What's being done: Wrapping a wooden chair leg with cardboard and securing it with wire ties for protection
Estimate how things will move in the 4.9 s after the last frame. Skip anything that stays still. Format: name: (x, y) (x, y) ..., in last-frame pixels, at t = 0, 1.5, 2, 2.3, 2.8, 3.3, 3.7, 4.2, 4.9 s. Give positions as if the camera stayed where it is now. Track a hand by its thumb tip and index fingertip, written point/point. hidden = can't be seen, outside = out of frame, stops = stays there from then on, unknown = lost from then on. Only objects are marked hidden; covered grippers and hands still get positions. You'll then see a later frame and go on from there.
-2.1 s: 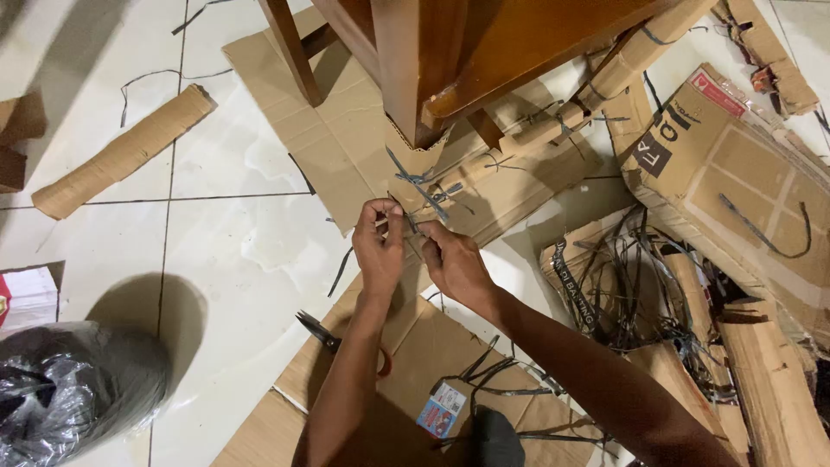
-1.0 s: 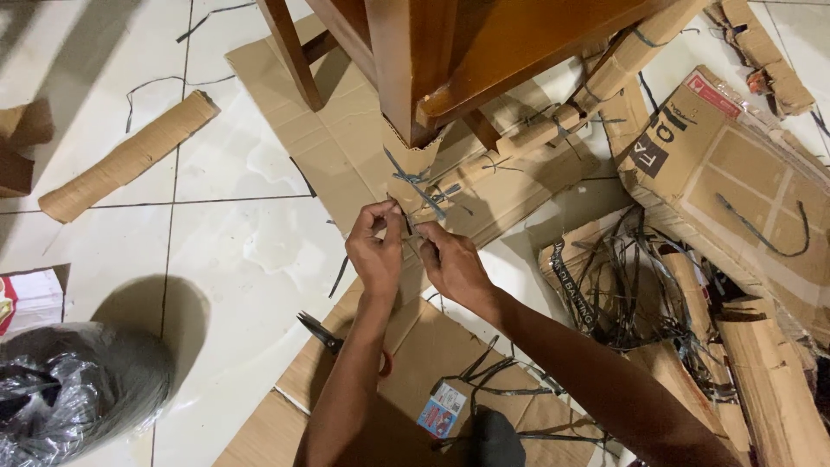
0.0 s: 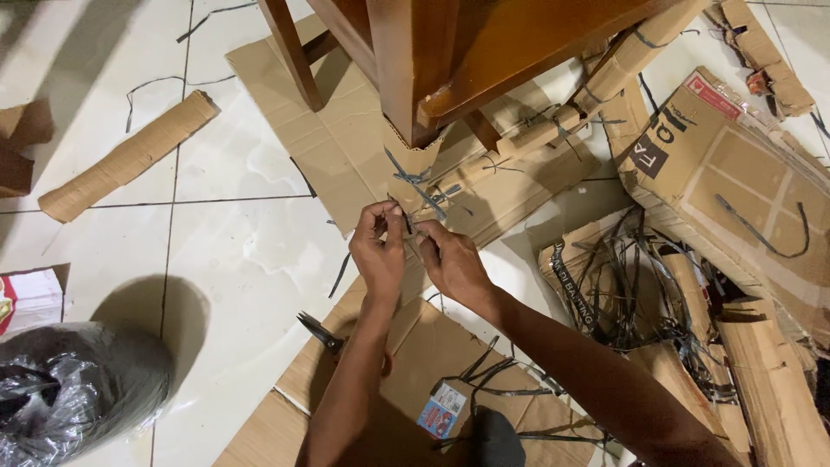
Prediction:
thin black tie: hidden hidden hidden hidden hidden (619, 310) (596, 293) (548, 282) (556, 274)
left hand: (394, 209)/(393, 206) (390, 206)/(395, 212) (392, 212)/(393, 217) (433, 245)/(430, 249) (526, 288)/(527, 284) (567, 323)/(566, 318) (565, 316)/(560, 301) (544, 276)/(542, 276) (520, 251)/(519, 248)
right hand: (425, 240)/(413, 232) (428, 248)/(425, 246) (432, 268)/(431, 264) (491, 304)/(486, 293) (607, 317)/(603, 310) (631, 327)/(617, 320) (604, 306)/(605, 294) (565, 313)/(559, 305) (597, 302)/(593, 311)

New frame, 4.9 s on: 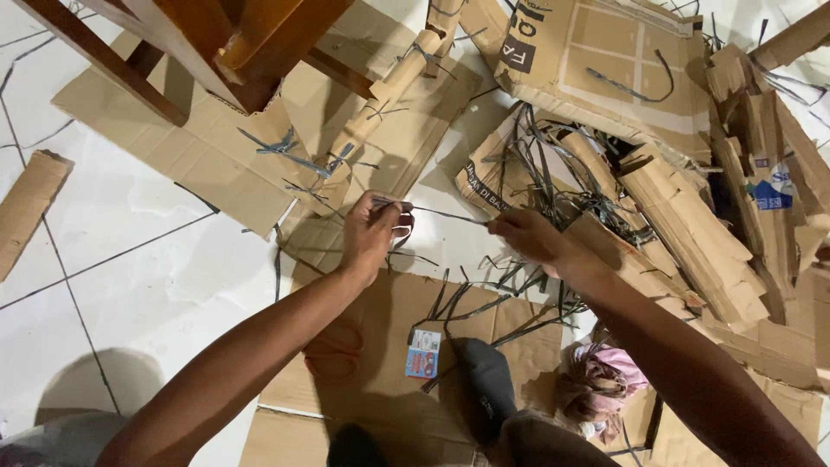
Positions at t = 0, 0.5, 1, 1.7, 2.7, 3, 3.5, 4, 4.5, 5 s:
thin black tie: (441, 214) (418, 219) (437, 227) (334, 240) (336, 225) (331, 222) (337, 217) (336, 223) (319, 207) (332, 213)
left hand: (397, 206)/(396, 204) (410, 208)/(410, 204) (429, 213)/(429, 208) (355, 241)/(349, 233) (336, 220)/(309, 186) (336, 224)/(321, 199) (343, 218)/(324, 188) (330, 227)/(299, 183) (281, 194)/(295, 187) (312, 220)/(312, 225)
right hand: (486, 224)/(488, 233) (508, 200)/(505, 198) (460, 230)/(454, 249) (494, 206)/(505, 175) (344, 216)/(336, 213) (339, 197)/(328, 207) (375, 184)/(370, 175) (357, 215)/(360, 222) (346, 202)/(349, 208) (350, 221)/(353, 217)

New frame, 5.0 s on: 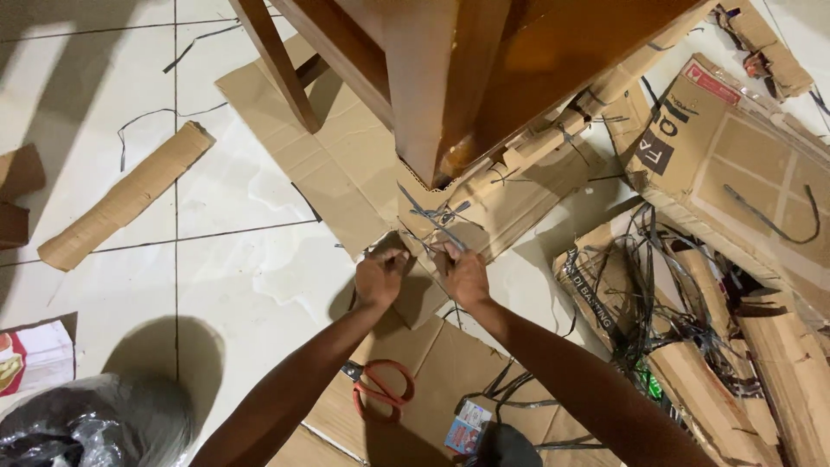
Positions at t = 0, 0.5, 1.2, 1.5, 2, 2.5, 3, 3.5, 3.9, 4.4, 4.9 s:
thin black tie: (425, 254) (420, 267) (411, 262) (409, 261) (405, 267) (410, 268) (410, 263) (413, 265) (412, 267) (416, 257) (408, 262)
left hand: (406, 257)/(403, 259) (412, 270)/(412, 275) (404, 274)/(406, 271) (404, 283)/(405, 278) (404, 283)/(412, 274) (404, 280)/(403, 275) (392, 249)/(402, 260) (404, 272)/(410, 263) (404, 264)/(401, 262) (383, 245)/(384, 248) (383, 232)/(384, 239)
right hand: (440, 268)/(444, 265) (421, 291)/(416, 292) (418, 265)/(416, 260) (409, 262)/(408, 260) (405, 262)/(404, 261) (420, 270)/(410, 266) (419, 267)/(417, 271) (422, 270)/(422, 281) (422, 270)/(426, 272) (441, 273)/(443, 275) (420, 277)/(428, 280)

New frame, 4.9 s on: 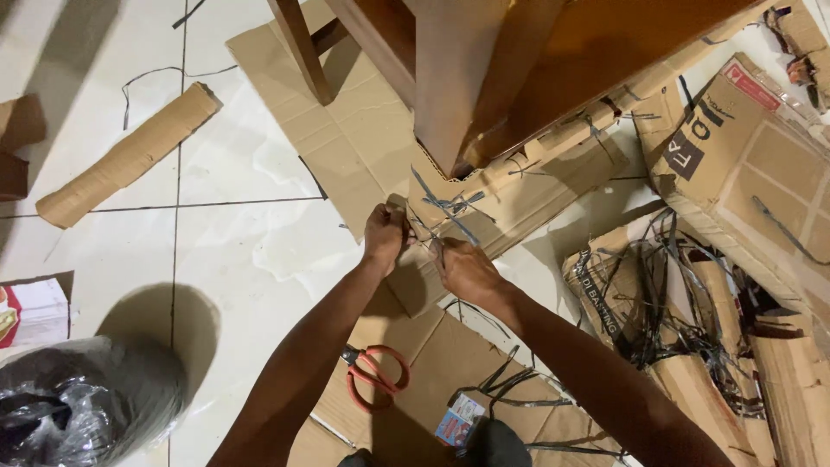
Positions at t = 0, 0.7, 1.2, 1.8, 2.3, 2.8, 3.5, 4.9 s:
left hand: (400, 209)/(400, 216) (395, 216)/(399, 224) (400, 217)/(404, 226) (400, 219)/(403, 228) (413, 246)/(411, 255) (414, 243)/(418, 244) stops
right hand: (434, 258)/(442, 261) (456, 261)/(446, 259) (451, 250)/(445, 251) (444, 254)/(435, 245) (432, 248)/(423, 242) (424, 249)/(420, 245) (433, 244)/(436, 245) (432, 249)/(431, 250)

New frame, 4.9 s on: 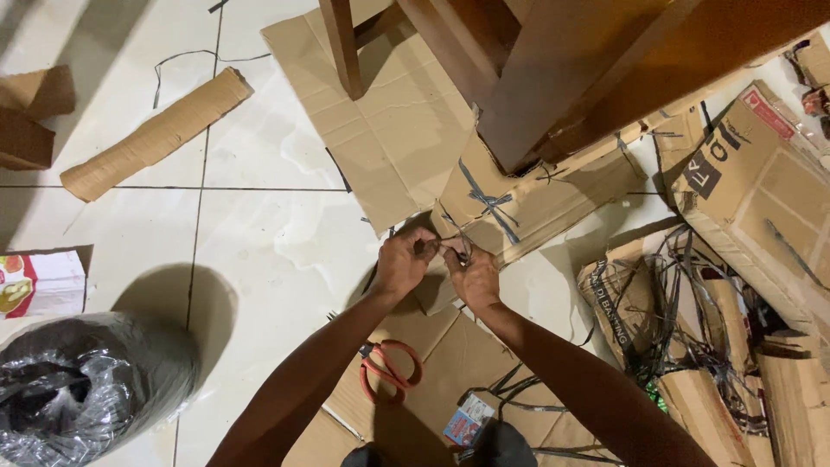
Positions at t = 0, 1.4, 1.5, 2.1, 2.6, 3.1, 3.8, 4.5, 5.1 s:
wooden chair: (551, 65) (551, 65) (551, 65) (551, 65) (551, 65) outside outside outside outside
thin black tie: (446, 241) (465, 239) stops
large flat cardboard sheet: (428, 150) (428, 150) (428, 150) (428, 150) (428, 150) (428, 150) (428, 150) (428, 150) (430, 180)
left hand: (433, 247)/(435, 243) (394, 216)/(401, 203) (417, 229)/(419, 199) (441, 220)/(455, 202) (413, 106)/(410, 97) (370, 98)/(368, 89) (334, 88)/(343, 79) (336, 79)/(335, 59) outside
right hand: (449, 250)/(448, 251) (468, 330)/(467, 312) (487, 320)/(487, 305) (552, 219)/(542, 202) (673, 132)/(669, 112) (539, 42)/outside outside outside (760, 175)/(736, 142)

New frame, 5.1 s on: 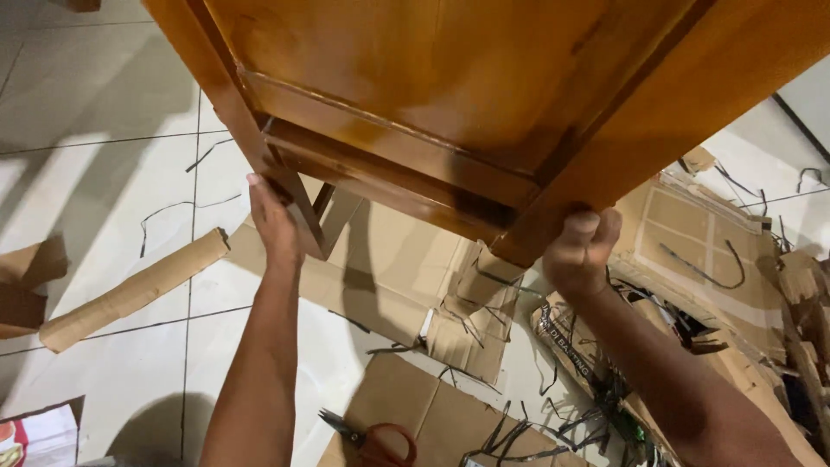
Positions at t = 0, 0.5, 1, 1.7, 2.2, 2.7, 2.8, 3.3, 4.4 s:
wooden chair: (434, 117) (427, 118) (423, 120) (420, 136) (416, 144) (394, 132) (393, 131) (395, 122) (350, 136)
large flat cardboard sheet: (383, 266) (388, 259) (384, 256) (378, 266) (369, 269) (356, 266) (357, 267) (358, 256) (358, 256)
long folded cardboard strip: (135, 289) (135, 289) (144, 321) (137, 305) stops
left hand: (255, 161)/(255, 162) (237, 163)/(257, 166) (286, 232)/(300, 239) (319, 292)/(325, 271) (337, 291)/(331, 271) (382, 287)/(373, 277) (388, 285)/(379, 270) (390, 273)/(387, 260) (432, 264)/(413, 255)
right hand: (584, 215)/(568, 198) (592, 187)/(573, 162) (637, 128)/(596, 119) (552, 170)/(608, 144) (555, 156)/(612, 123) (560, 121)/(602, 81) (558, 116)/(594, 79) (523, 126)/(512, 94) (596, 253)/(593, 241)

